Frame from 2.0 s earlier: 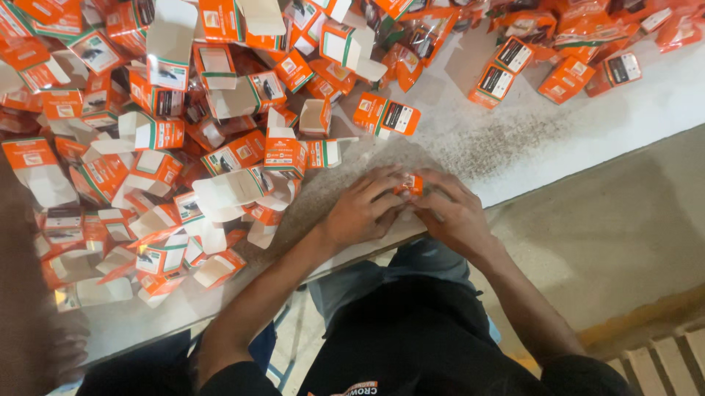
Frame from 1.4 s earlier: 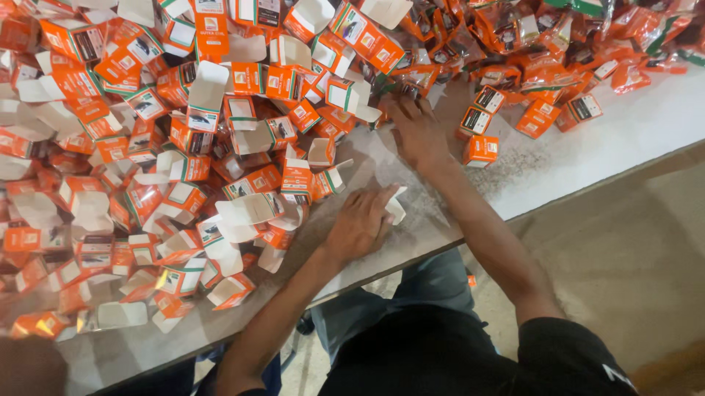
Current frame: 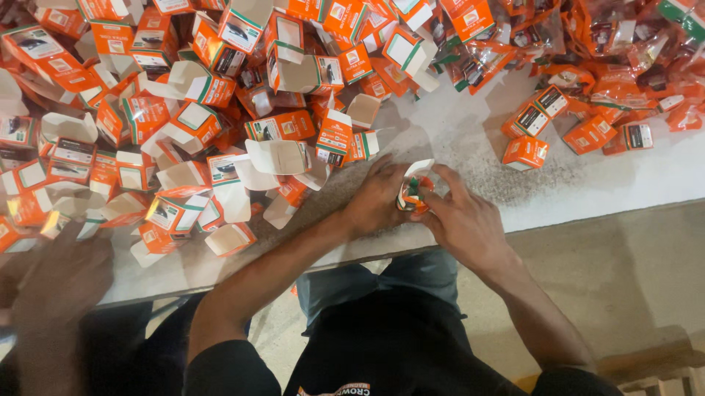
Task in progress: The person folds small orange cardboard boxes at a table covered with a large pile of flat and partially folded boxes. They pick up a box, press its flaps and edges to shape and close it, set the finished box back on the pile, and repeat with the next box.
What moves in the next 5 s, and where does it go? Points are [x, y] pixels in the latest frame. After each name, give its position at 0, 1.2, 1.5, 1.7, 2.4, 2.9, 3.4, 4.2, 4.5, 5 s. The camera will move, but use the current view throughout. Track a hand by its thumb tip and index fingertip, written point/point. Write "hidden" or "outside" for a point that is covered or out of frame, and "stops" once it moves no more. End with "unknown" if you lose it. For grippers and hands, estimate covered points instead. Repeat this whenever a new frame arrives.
small orange cardboard box: [413, 190] [413, 181] [413, 177] [418, 189] [411, 196] [408, 197] [405, 195] [408, 193] [406, 195] [490, 131]
small orange cardboard box: [362, 146] [362, 146] [362, 146] [362, 146] [362, 146] [362, 146] [362, 146] [362, 146] [362, 146] [387, 146]
left hand: [421, 220]/[419, 167] [408, 206]/[405, 174] [401, 202]/[410, 180] [400, 203]/[408, 197] [405, 213]/[406, 198] [397, 219]/[394, 207] [392, 214]/[398, 198] [398, 216]/[397, 207] [398, 213]/[398, 204] [375, 169]/[378, 159]
right hand: [417, 220]/[419, 194] [413, 204]/[424, 178] [414, 205]/[415, 184] [416, 208]/[418, 193] [418, 210]/[419, 191] [417, 217]/[415, 208] [418, 206]/[415, 197] [417, 206]/[416, 198] [412, 217]/[410, 206] [431, 128]/[437, 105]

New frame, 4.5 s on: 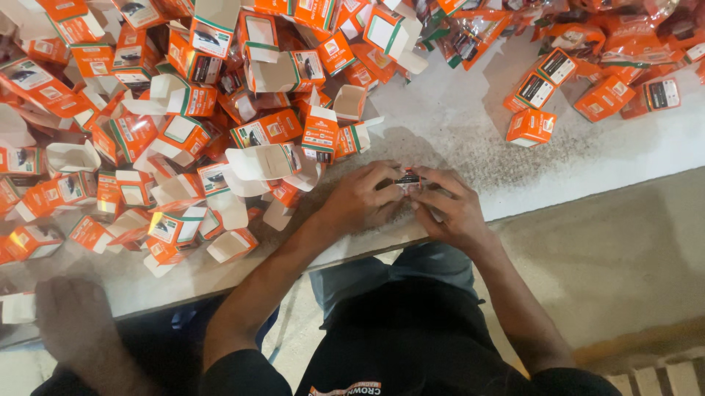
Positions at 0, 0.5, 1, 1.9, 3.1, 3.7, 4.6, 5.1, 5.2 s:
small orange cardboard box: [409, 181] [487, 100] stops
small orange cardboard box: [351, 140] [380, 134] [403, 168] [400, 170] [402, 179] [404, 172] [403, 162] [408, 159] [411, 158]
orange and clear plastic packet: [474, 35] [474, 35] [449, 46] [416, 170] [413, 175] [408, 172] [406, 161] hidden hidden
left hand: [402, 201]/[400, 192] [374, 158]/[375, 147] [401, 184]/[405, 149] [417, 197]/[423, 129] [421, 202]/[419, 138] [410, 198]/[411, 142] [406, 181]/[397, 142] [393, 182]/[407, 156] [395, 181]/[408, 156]
right hand: [417, 204]/[414, 193] [427, 109]/[430, 84] [445, 63]/outside [421, 185]/[420, 147] [412, 200]/[423, 168] [398, 214]/[412, 173] [417, 183]/[418, 150] [414, 177]/[417, 146] [417, 174]/[428, 135]

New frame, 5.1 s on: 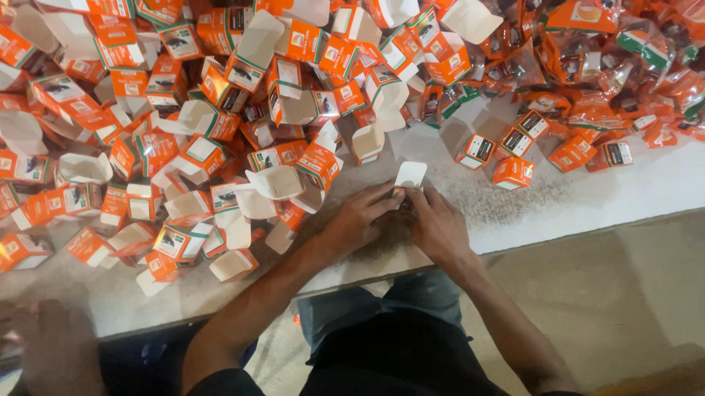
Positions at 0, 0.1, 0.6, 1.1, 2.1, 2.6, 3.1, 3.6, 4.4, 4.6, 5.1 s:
small orange cardboard box: [407, 196] [409, 195] [405, 192] [404, 200] [402, 206] [481, 179] stops
small orange cardboard box: [367, 143] [367, 143] [367, 143] [367, 143] [367, 143] [372, 142] [384, 187] [398, 196] stops
orange and clear plastic packet: [432, 102] [432, 102] [432, 102] [432, 102] [432, 102] [432, 102] [429, 140] [414, 195] [402, 197] [404, 202] [412, 216]
left hand: [388, 218]/[403, 195] [390, 218]/[404, 195] [404, 211]/[405, 184] [391, 209]/[394, 205] [393, 232]/[391, 217] [373, 173]/[369, 143] [387, 211]/[389, 184] [402, 218]/[407, 166] [405, 218]/[408, 163] [404, 224]/[410, 166] [405, 223]/[412, 169]
right hand: [407, 215]/[411, 186] [410, 212]/[422, 177] [416, 210]/[410, 185] [413, 212]/[419, 209] [408, 222]/[408, 209] [428, 194]/[433, 175] [418, 151]/[440, 131] [395, 209]/[414, 184] [397, 201]/[411, 184] [408, 215]/[419, 192] [422, 211]/[415, 198]

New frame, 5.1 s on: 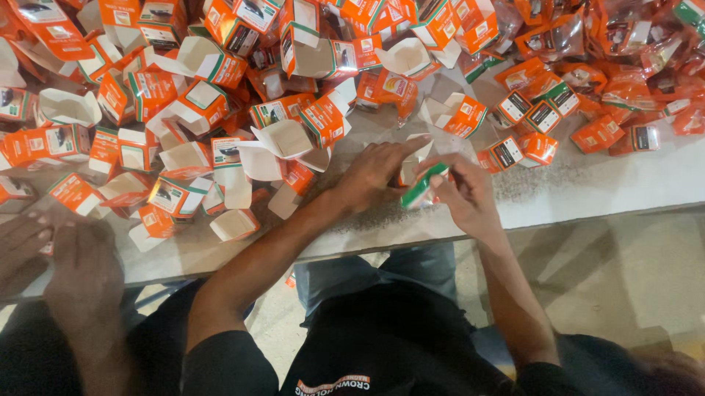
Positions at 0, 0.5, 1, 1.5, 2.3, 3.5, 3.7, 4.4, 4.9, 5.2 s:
small orange cardboard box: [411, 167] [414, 165] [415, 166] [419, 172] [420, 172] [407, 155] [406, 149] [410, 151] [409, 157] [408, 161]
orange and clear plastic packet: [424, 187] [445, 165] [440, 185] [465, 188] [419, 173] [405, 162] [405, 156] hidden hidden hidden
left hand: [413, 195]/[426, 137] [420, 193]/[426, 133] [416, 193]/[430, 142] [417, 198]/[429, 159] [423, 201]/[422, 142] [408, 185]/[410, 135] [410, 171]/[393, 127] [404, 177]/[406, 149] [400, 175]/[408, 159] [397, 175]/[402, 159]
right hand: [434, 183]/[428, 169] [458, 163]/[462, 152] [423, 181]/[434, 164] [464, 172]/[465, 160] [430, 199]/[430, 166] [403, 195]/[415, 152] [408, 187]/[412, 149] [413, 182]/[413, 151] [411, 175]/[417, 165] [416, 177]/[418, 154]

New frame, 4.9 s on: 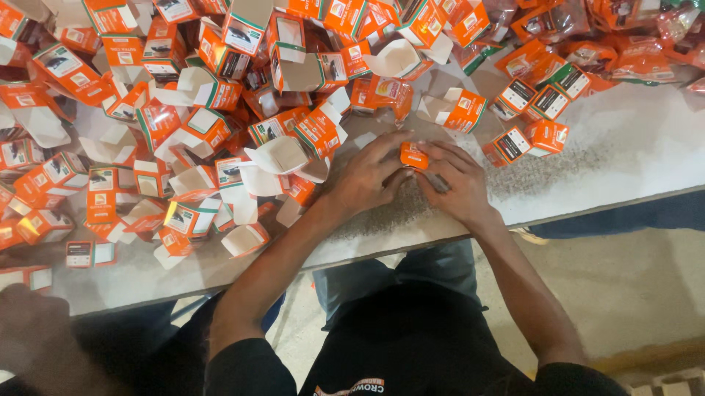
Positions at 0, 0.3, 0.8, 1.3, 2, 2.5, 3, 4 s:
small orange cardboard box: [414, 156] [414, 161] [412, 164] [414, 163] [499, 137] [541, 112] hidden hidden
small orange cardboard box: [462, 111] [462, 111] [462, 111] [462, 111] [462, 111] [462, 111] [462, 111] [472, 190]
left hand: [406, 176]/[412, 159] [404, 176]/[407, 159] [408, 181]/[412, 160] [405, 180]/[407, 169] [404, 187]/[422, 158] [410, 185]/[427, 161] [420, 190]/[427, 154] [481, 249]/[500, 217]
right hand: [419, 174]/[423, 164] [423, 176]/[422, 153] [421, 177]/[420, 160] [423, 175]/[422, 165] [484, 152]/[491, 128] unknown

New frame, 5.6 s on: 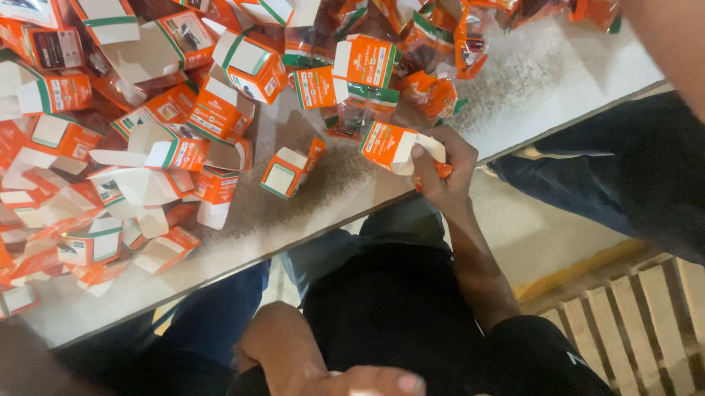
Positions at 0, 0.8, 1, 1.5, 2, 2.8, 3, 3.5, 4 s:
small orange cardboard box: [394, 148] [355, 161] [372, 162] [332, 246] [307, 208] [284, 211] [280, 219] [313, 215] [306, 197]
orange and clear plastic packet: [436, 174] [433, 161] [437, 157] [430, 154] [365, 149] [356, 156] [355, 155] [351, 154] hidden
left hand: outside [626, 307]/[667, 287] [576, 299]/[613, 280] [379, 195]/[364, 148] [368, 169]/[351, 132] [374, 170]/[350, 132] [367, 173]/[348, 130] [358, 167]/[333, 144] [344, 170]/[346, 145]
right hand: [418, 147]/[419, 145] [425, 132]/[429, 129] [429, 126]/[431, 124] [412, 155]/[413, 117] [363, 167]/[381, 133] [373, 168]/[363, 148] [370, 175]/[351, 158] [365, 180]/[357, 138] [360, 174]/[349, 152]

